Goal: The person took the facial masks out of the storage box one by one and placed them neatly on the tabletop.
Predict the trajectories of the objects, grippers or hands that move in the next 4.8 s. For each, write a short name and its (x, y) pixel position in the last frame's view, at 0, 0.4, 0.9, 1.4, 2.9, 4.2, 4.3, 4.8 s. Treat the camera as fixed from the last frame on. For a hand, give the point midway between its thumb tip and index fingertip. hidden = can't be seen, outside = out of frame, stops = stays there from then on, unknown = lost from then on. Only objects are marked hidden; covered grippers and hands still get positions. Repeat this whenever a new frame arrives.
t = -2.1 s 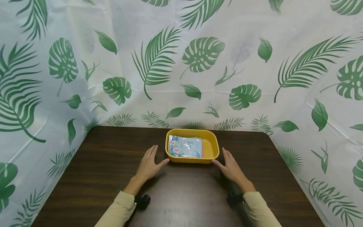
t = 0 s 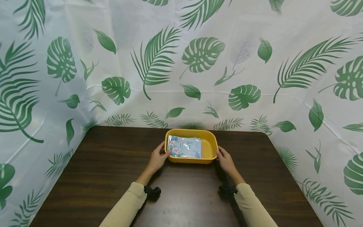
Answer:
yellow storage box: (192, 147) (191, 147) (186, 147) (173, 147) (154, 147) stops
left hand: (174, 145) (173, 145) (168, 146) (155, 147) (134, 146) stops
right hand: (222, 147) (222, 148) (217, 148) (204, 148) (185, 148) (189, 145) (189, 143) (184, 137)

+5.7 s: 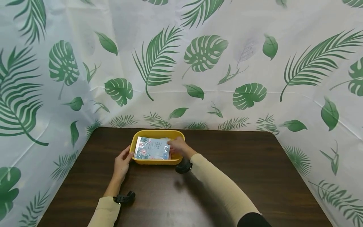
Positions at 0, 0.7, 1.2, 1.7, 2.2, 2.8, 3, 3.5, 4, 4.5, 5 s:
blue floral facial mask packet: (152, 148) (151, 148) (151, 148) (151, 148) (153, 147) (158, 144) (161, 143) (171, 137) (182, 132) (195, 131) (204, 132)
right hand: (175, 143) (172, 145) (171, 149) (172, 146) (173, 143) (178, 139) (180, 139) (190, 134) (202, 130) (215, 129) (223, 131)

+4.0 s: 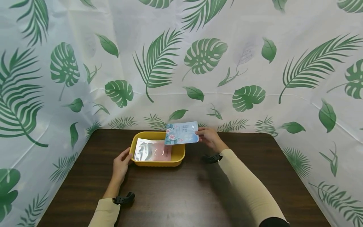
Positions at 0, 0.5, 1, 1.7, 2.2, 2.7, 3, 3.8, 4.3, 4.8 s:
blue floral facial mask packet: (182, 134) (195, 132) (204, 133) (203, 140) stops
right hand: (202, 131) (214, 131) (222, 132) (221, 138) (220, 139) (224, 139) (223, 138) (221, 135) (213, 132) (203, 130)

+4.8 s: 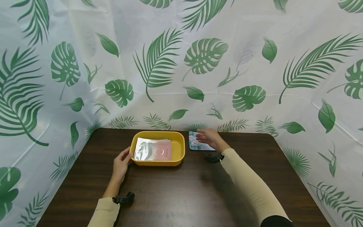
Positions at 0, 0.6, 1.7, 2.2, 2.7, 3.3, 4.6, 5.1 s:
right hand: (203, 130) (189, 132) (174, 145) (174, 149) (172, 148) (172, 147) (172, 145) (177, 139)

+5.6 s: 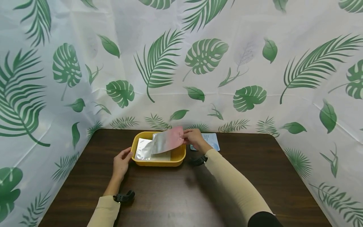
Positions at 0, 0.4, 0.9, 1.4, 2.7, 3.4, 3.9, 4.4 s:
pink and silver facial mask packet: (167, 141) (176, 137) (189, 134) (203, 133) (228, 142) (232, 143) stops
right hand: (187, 134) (196, 132) (209, 129) (223, 130) (246, 138) (254, 142) stops

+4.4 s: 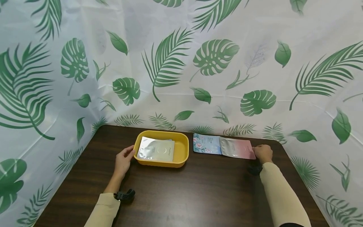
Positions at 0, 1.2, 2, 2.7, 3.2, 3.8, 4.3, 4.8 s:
right hand: (261, 149) (244, 136) (223, 133) (204, 131) (191, 134) (180, 144) (177, 152) (178, 151)

